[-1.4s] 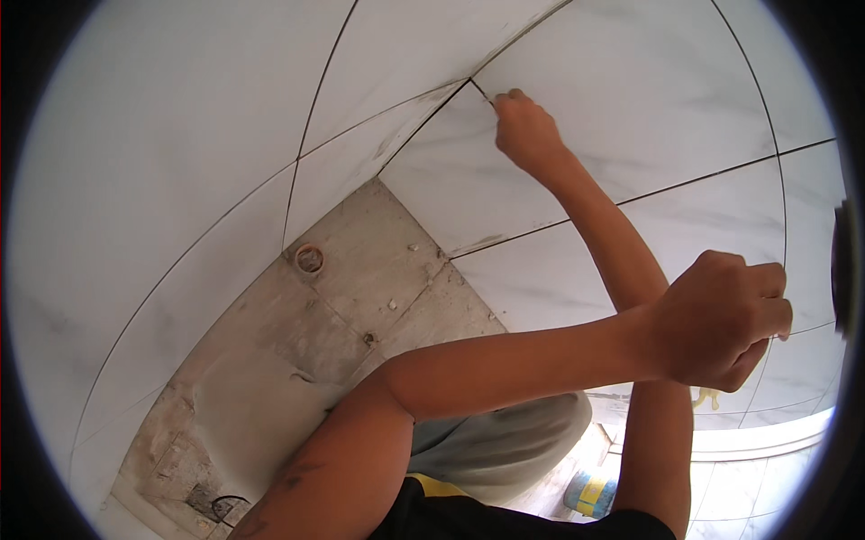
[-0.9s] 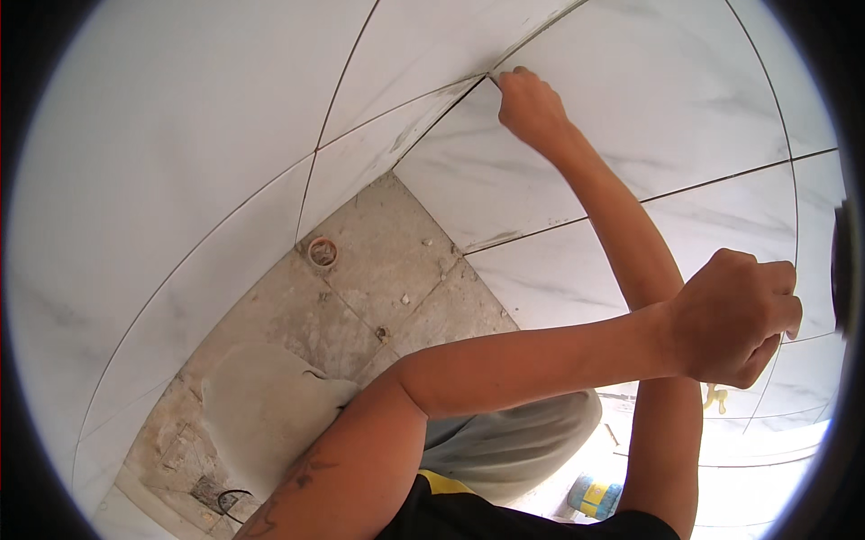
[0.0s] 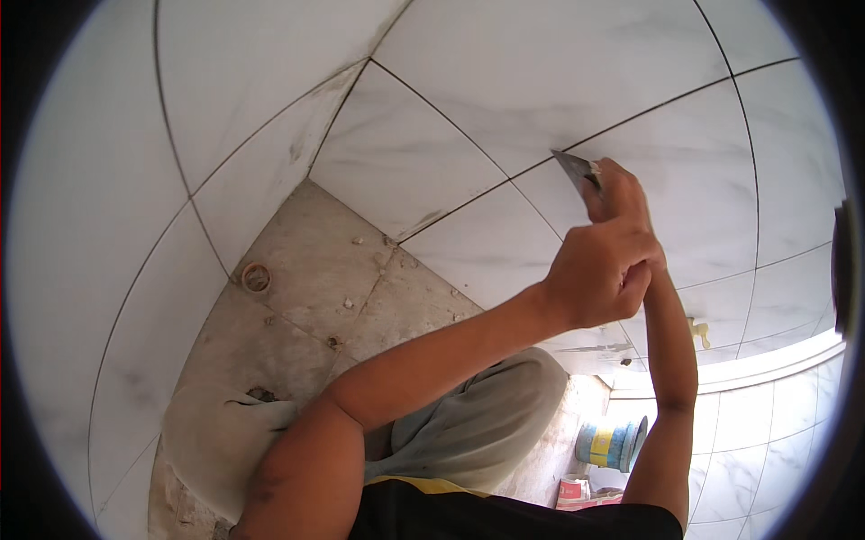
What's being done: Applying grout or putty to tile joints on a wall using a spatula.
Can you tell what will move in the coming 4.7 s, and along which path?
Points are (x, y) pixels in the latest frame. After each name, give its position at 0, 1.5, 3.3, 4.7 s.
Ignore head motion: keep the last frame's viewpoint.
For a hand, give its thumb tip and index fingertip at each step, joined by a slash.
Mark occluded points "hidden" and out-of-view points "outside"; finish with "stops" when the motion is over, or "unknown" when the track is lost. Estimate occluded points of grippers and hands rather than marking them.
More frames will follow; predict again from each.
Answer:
metal scraper with cream handle: (580, 173) (541, 219) (456, 56) (331, 19)
left hand: (636, 260)/(652, 268) (552, 260)/(534, 208) (428, 133)/(390, 76) (734, 332)/(715, 323)
right hand: (584, 186)/(587, 182) (543, 214)/(545, 220) (458, 29)/(470, 52) (287, 69)/(332, 21)

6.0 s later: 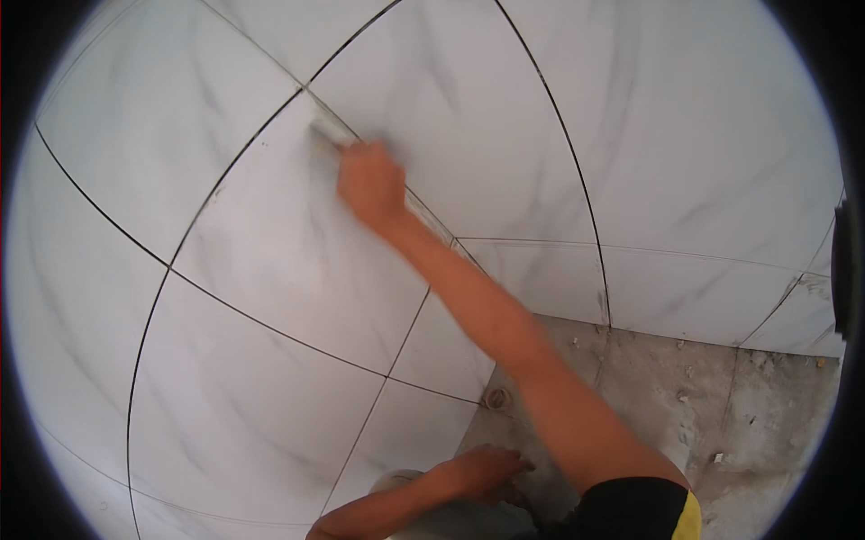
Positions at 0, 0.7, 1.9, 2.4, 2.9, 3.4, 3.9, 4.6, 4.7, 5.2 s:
metal scraper with cream handle: (333, 138) (324, 114) (250, 182) (235, 252) (224, 247) (221, 219) (200, 283) (201, 269) (207, 254) (226, 234)
left hand: (515, 495)/(532, 468) (592, 489)/(584, 467) (600, 494)/(595, 461) (601, 486)/(598, 450) (595, 493)/(593, 458) (594, 491)/(585, 461) stops
right hand: (338, 172)/(330, 161) (337, 141)/(331, 127) (273, 201)/(242, 186) (262, 269)/(215, 259) (255, 258)/(206, 246) (247, 233)/(207, 233) (240, 279)/(198, 263) (240, 253)/(200, 255) (249, 241)/(210, 241) (257, 237)/(226, 217)

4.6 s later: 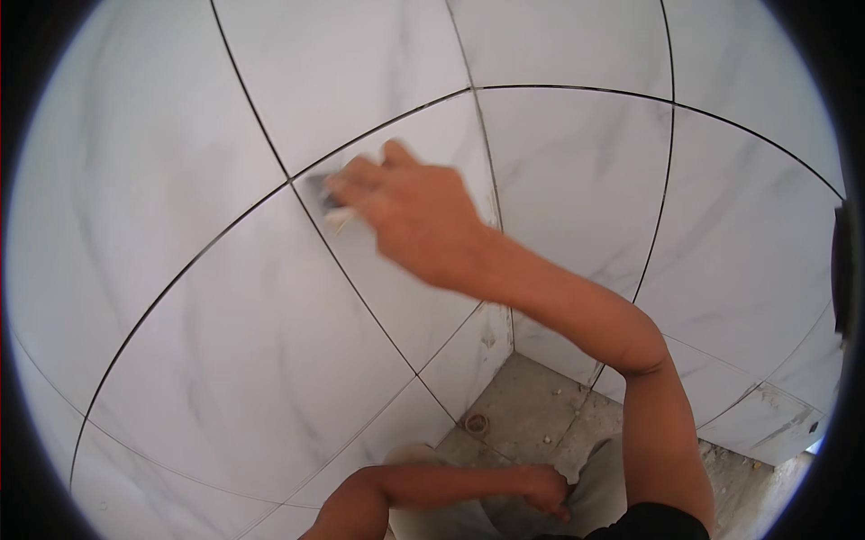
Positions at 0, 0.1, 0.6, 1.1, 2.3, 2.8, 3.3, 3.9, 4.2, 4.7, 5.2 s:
metal scraper with cream handle: (331, 196) (337, 183) (359, 174) (478, 97) (435, 67) (437, 65) (445, 60) (478, 38) (480, 55) (479, 49) (492, 45)
right hand: (389, 203)/(339, 180) (395, 195)/(349, 172) (390, 194)/(370, 157) (482, 113)/(482, 110) (454, 49)/(446, 37) (465, 55)/(460, 47) (473, 53)/(467, 51) (484, 61)/(511, 71) (474, 90)/(481, 106) (484, 72)/(491, 88) (495, 64)/(504, 77)

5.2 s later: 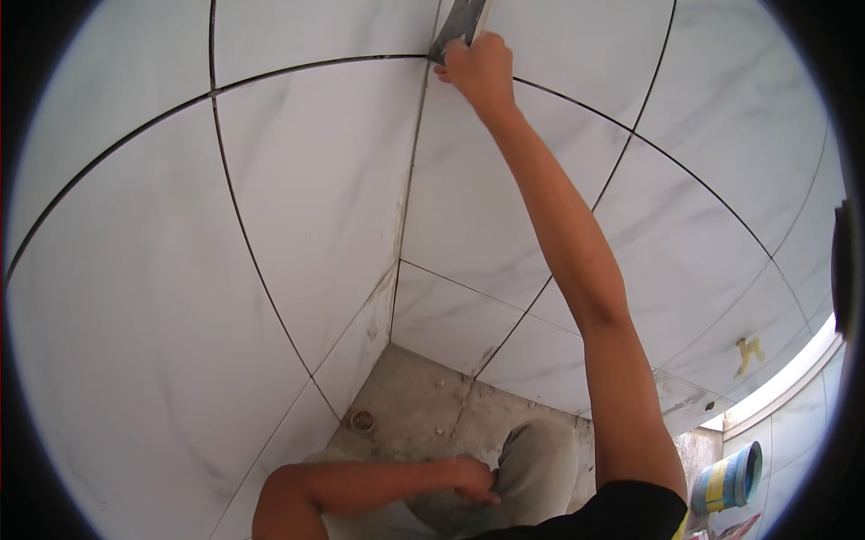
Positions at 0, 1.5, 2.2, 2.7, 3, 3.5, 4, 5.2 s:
metal scraper with cream handle: (459, 26) (275, 67) (391, 97) (422, 88) (428, 80) (437, 77) (423, 85) (421, 85)
right hand: (454, 45)/(456, 60) (309, 151)/(320, 132) (414, 136)/(404, 100) (432, 118)/(427, 95) (430, 112)/(427, 109) (439, 102)/(439, 99) (432, 104)/(433, 108) (425, 104)/(422, 96)

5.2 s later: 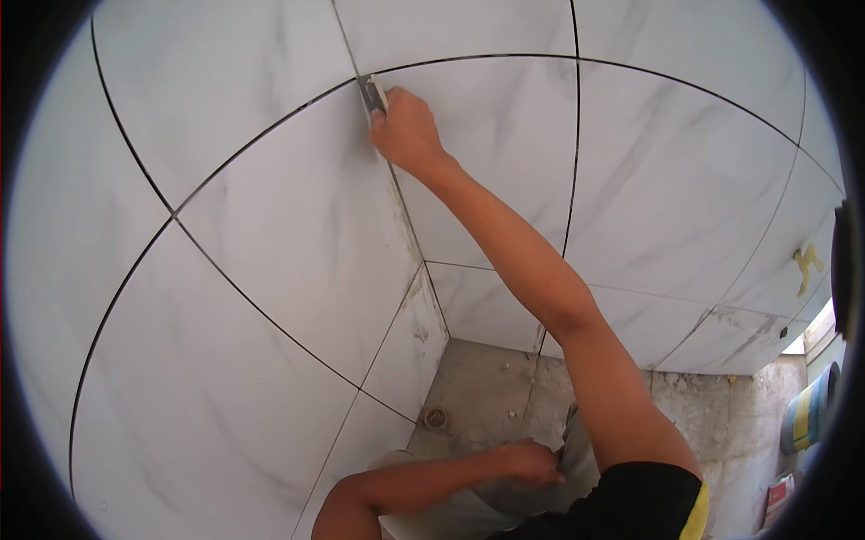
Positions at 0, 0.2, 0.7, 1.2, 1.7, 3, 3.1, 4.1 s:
metal scraper with cream handle: (373, 99) (379, 96) (353, 94) (396, 86) (400, 107) (351, 128) (348, 133) (318, 193)
left hand: (561, 481)/(545, 466) (563, 480)/(546, 464) (561, 480)/(555, 456) stops
right hand: (383, 114)/(380, 107) (389, 108)/(392, 105) (382, 101)/(385, 98) (410, 102)/(411, 101) (396, 108)/(409, 111) (368, 121)/(375, 124) (363, 124)/(373, 129) (350, 181)/(350, 177)

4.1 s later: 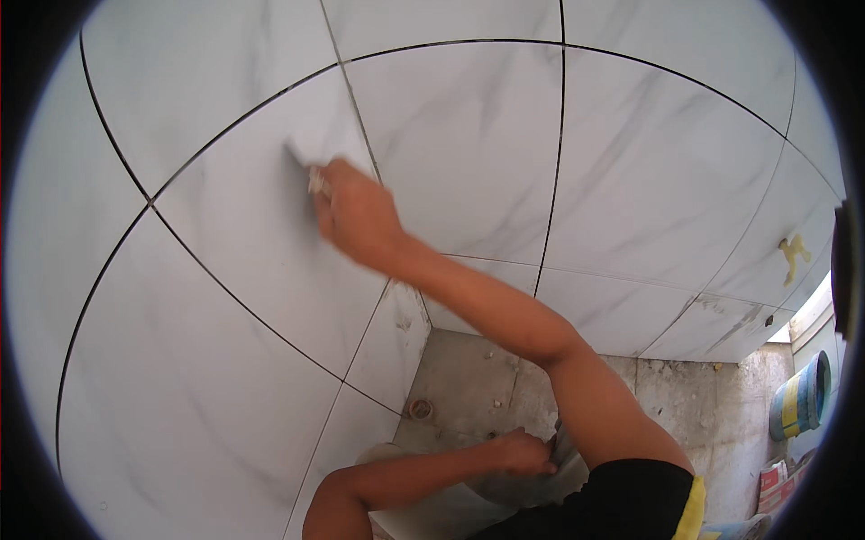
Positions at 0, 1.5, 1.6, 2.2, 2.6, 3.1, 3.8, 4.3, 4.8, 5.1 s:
metal scraper with cream handle: (305, 175) (372, 105) (381, 100) (220, 215) (269, 202) (265, 216) (265, 225) (360, 216) (343, 216) (380, 137)
left hand: (552, 472)/(552, 442) (556, 471)/(556, 441) (558, 471)/(557, 442) (554, 469)/(543, 454) (553, 468)/(549, 443) (554, 465)/(541, 456) (546, 472)/(545, 451) (542, 482)/(552, 465) (553, 470)/(560, 459) (565, 468)/(576, 454)
right hand: (339, 162)/(339, 158) (374, 118)/(381, 114) (378, 117)/(386, 112) (264, 216)/(238, 173) (256, 196)/(273, 204) (245, 207)/(259, 219) (275, 218)/(302, 219) (361, 244)/(368, 211) (334, 247)/(340, 228) (356, 178)/(359, 165)

